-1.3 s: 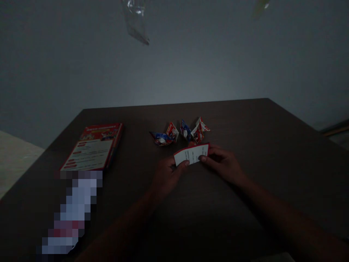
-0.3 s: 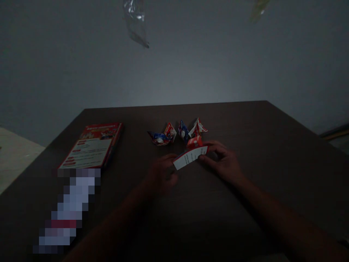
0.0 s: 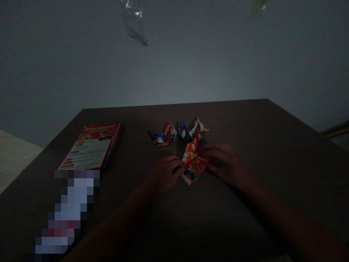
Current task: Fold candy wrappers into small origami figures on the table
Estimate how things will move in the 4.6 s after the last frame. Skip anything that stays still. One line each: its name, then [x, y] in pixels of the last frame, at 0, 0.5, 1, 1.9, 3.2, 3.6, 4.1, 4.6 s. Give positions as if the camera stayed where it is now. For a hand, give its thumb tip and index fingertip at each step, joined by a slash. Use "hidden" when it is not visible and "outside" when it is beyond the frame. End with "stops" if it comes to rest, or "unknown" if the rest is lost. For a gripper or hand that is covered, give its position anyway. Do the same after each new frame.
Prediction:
red and white folded paper flyer: [193, 163] [189, 171] [192, 163] [197, 157] stops
left hand: [184, 168]/[186, 165] [178, 170]/[179, 168] [181, 169]/[182, 170] [195, 181]/[195, 169] [195, 179]/[187, 168] [195, 179]/[188, 167] [196, 181]/[192, 167] [196, 180]/[193, 167]
right hand: [205, 164]/[202, 158] [196, 185]/[191, 182] [195, 173]/[191, 176] [200, 159]/[200, 164] stops

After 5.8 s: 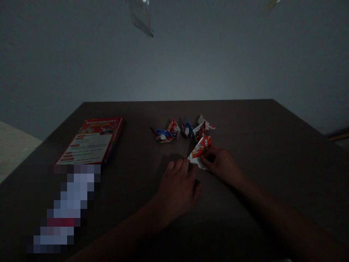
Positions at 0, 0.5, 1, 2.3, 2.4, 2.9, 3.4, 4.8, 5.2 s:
red and white folded paper flyer: [200, 153] [200, 152] [200, 152] [204, 174] [204, 175] [200, 172] stops
left hand: [200, 182]/[198, 167] [197, 178]/[195, 167] [197, 178]/[195, 167] [200, 178]/[194, 172] [198, 177]/[194, 170] [193, 175]/[198, 170] [199, 189]/[199, 173] [200, 185]/[199, 174] [200, 186]/[202, 173]
right hand: [202, 158]/[205, 162] [199, 163]/[205, 161] [203, 166]/[206, 162] [213, 156]/[213, 147] [211, 160]/[209, 157] [209, 170]/[203, 171] [210, 189]/[201, 169] [212, 180]/[205, 178] [212, 182]/[204, 176]

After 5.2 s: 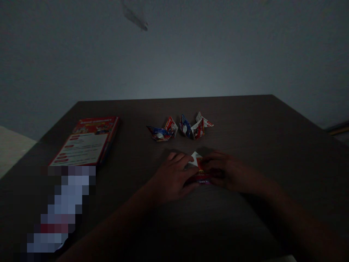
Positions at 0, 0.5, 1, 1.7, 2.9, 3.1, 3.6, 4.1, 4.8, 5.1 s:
red and white folded paper flyer: [198, 170] [198, 170] [198, 169] [195, 176] [194, 177] [193, 177] [192, 176] [194, 172] [201, 173] [201, 173]
left hand: [199, 185]/[201, 171] [200, 184]/[202, 171] [201, 186]/[198, 165] [194, 161]/[195, 158] [195, 160]/[188, 167] [195, 160]/[191, 168] [194, 159]/[190, 169] [197, 165]/[194, 170] [204, 167]/[202, 171] [204, 167]/[201, 172]
right hand: [211, 180]/[203, 174] [204, 170]/[194, 157] [203, 164]/[198, 151] [201, 165]/[199, 153] [197, 158]/[197, 165] [195, 157]/[196, 164] [195, 155]/[194, 162] [199, 153]/[199, 160] [207, 155]/[206, 162] [207, 155]/[206, 162]

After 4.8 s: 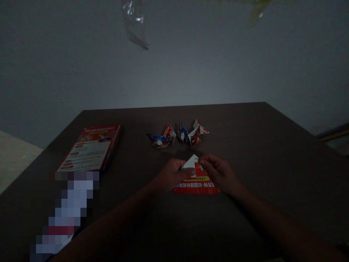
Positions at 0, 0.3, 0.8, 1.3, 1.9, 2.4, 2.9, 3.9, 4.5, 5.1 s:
red and white folded paper flyer: [196, 178] [196, 179] [196, 180] [196, 180] [196, 181] [196, 178] [195, 183] stops
left hand: [199, 173]/[197, 176] [198, 173]/[196, 177] [199, 173]/[196, 177] [199, 176]/[198, 176] [198, 176]/[198, 177] [198, 175]/[195, 180] [195, 167]/[194, 169] [193, 167]/[191, 171] [194, 173]/[191, 174] [191, 180]/[189, 179]
right hand: [201, 162]/[201, 168] [201, 162]/[201, 168] [201, 163]/[202, 169] [199, 164]/[199, 169] [198, 168]/[197, 168] [194, 182]/[193, 168] [195, 186]/[193, 171] [196, 190]/[195, 176] [195, 188]/[195, 173] [198, 187]/[198, 172]

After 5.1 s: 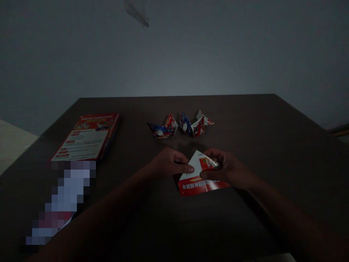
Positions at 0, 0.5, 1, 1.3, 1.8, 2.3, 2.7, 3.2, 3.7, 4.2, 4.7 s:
red and white folded paper flyer: [200, 175] [203, 173] [204, 169] [205, 167] [202, 170] [195, 177] [192, 173] [196, 166] [190, 163] [194, 166] [195, 166]
left hand: [194, 171]/[191, 171] [193, 169]/[193, 169] [191, 165]/[193, 165] [191, 162]/[195, 160] [191, 157]/[192, 159] [196, 155]/[195, 161] [192, 150]/[191, 157] [195, 186]/[195, 163] [192, 177]/[190, 169] [192, 171]/[191, 169] [192, 167]/[188, 167]
right hand: [203, 179]/[202, 164] [206, 175]/[206, 160] [206, 172]/[207, 156] [207, 171]/[207, 155] [203, 173]/[203, 158] [196, 178]/[197, 163] [197, 162]/[195, 157] [200, 154]/[199, 153] [200, 180]/[193, 172] [202, 171]/[198, 171] [200, 166]/[202, 167]

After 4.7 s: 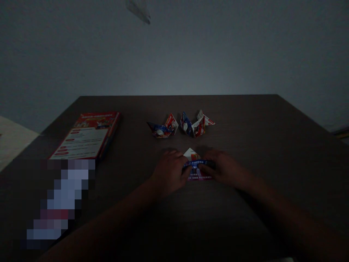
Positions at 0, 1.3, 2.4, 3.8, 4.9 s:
red and white folded paper flyer: [195, 167] [191, 167] [191, 166] [194, 158] [189, 151]
left hand: [192, 168]/[188, 167] [185, 167]/[177, 168] [174, 167]/[165, 167] [189, 163]/[191, 161] [188, 157]/[182, 150]
right hand: [200, 167]/[202, 167] [197, 167]/[205, 168] [214, 167]/[218, 169] [208, 158]/[207, 158] [207, 153]/[209, 152]

